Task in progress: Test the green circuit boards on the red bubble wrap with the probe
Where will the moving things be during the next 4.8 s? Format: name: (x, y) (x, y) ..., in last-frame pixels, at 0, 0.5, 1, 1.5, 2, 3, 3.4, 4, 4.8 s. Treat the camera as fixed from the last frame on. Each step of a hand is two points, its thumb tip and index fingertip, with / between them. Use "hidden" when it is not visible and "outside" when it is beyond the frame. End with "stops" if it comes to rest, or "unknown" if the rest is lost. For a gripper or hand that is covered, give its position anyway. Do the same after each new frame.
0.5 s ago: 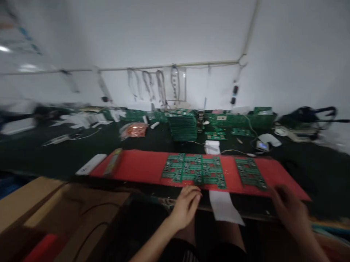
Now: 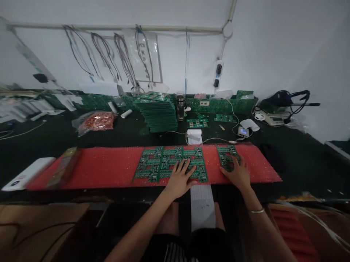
green circuit board panel: (230, 159) (215, 161) stops
green circuit board panel: (197, 124) (197, 124) (197, 124) (194, 120) (246, 133) (235, 161) (239, 161) stops
test probe with white cable: (176, 132) (176, 132) (176, 132) (176, 132) (176, 132) (176, 132) (176, 132) (176, 132) (181, 125)
left hand: (196, 182)/(196, 167) (195, 176)/(196, 165) (199, 181)/(198, 168) (199, 180)/(197, 168) (206, 175)/(207, 163) (219, 179)/(220, 164) (231, 180)/(232, 165) (249, 173)/(248, 161) (182, 130)/(182, 130)
right hand: (221, 167)/(230, 156) (208, 170)/(212, 163) (203, 129)/(202, 126) (201, 124)/(199, 123) (244, 114)/(244, 122) (232, 165)/(233, 155) (251, 162)/(252, 157) (261, 155)/(262, 153) (232, 154)/(228, 155)

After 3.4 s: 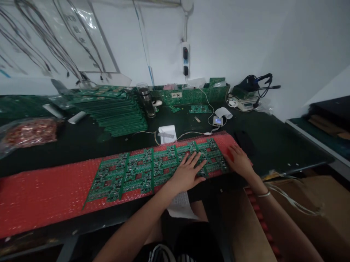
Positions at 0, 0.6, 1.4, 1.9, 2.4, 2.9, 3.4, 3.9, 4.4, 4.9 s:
test probe with white cable: (142, 132) (142, 132) (148, 125) (228, 123) (228, 132) (227, 138) (227, 138) (216, 136) (211, 135) (210, 134)
left hand: (205, 180)/(205, 162) (222, 168)/(221, 155) (146, 132)/(146, 133) (175, 180)/(176, 179) (178, 217)/(178, 203) (184, 207)/(184, 202) (183, 206)/(185, 207) (192, 184)/(194, 188) (202, 159)/(204, 160) (202, 156)/(205, 158)
right hand: (224, 155)/(226, 148) (233, 145)/(234, 142) (202, 153)/(199, 153) (212, 124)/(214, 131) unknown

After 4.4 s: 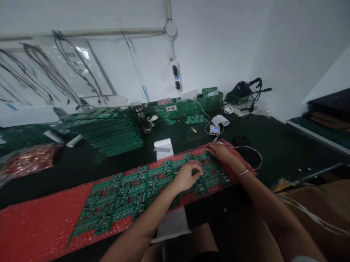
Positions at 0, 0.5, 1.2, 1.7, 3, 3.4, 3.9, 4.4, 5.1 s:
test probe with white cable: (211, 145) (209, 144) (209, 144) (208, 145) (210, 144) (209, 147) (209, 146) (210, 146) (223, 167)
left hand: (200, 173)/(203, 175) (201, 170)/(204, 172) (209, 156)/(211, 157) (213, 163)/(212, 161) (200, 186)/(202, 186) (187, 235)/(188, 224) (186, 227)/(190, 227) (186, 232)/(191, 234) (211, 180)/(214, 182)
right hand: (206, 149)/(206, 150) (206, 149)/(206, 150) (207, 148)/(206, 149) (207, 147)/(208, 148) (207, 149)/(208, 150) (207, 149)/(209, 150) (207, 148)/(208, 150) (208, 148)/(210, 149) (221, 170)/(223, 173)

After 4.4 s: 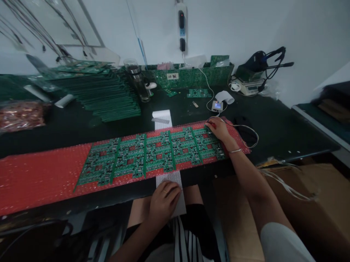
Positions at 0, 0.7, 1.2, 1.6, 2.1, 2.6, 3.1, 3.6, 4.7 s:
test probe with white cable: (209, 121) (219, 141) (221, 132) (211, 121) (209, 120) (208, 120) (208, 120) (218, 123) (217, 140)
left hand: (178, 189)/(182, 191) (205, 152)/(208, 154) (206, 153)/(208, 156) (204, 155)/(209, 158) (204, 156)/(208, 158) (204, 156)/(208, 159) (204, 156)/(209, 158) (205, 154)/(208, 156) (216, 153)/(217, 155)
right hand: (207, 123)/(208, 125) (217, 144)/(217, 147) (216, 134)/(218, 137) (207, 122)/(208, 125) (206, 123)/(207, 126) (205, 123)/(206, 125) (204, 123)/(205, 125) (214, 126)/(216, 129) (214, 143)/(215, 145)

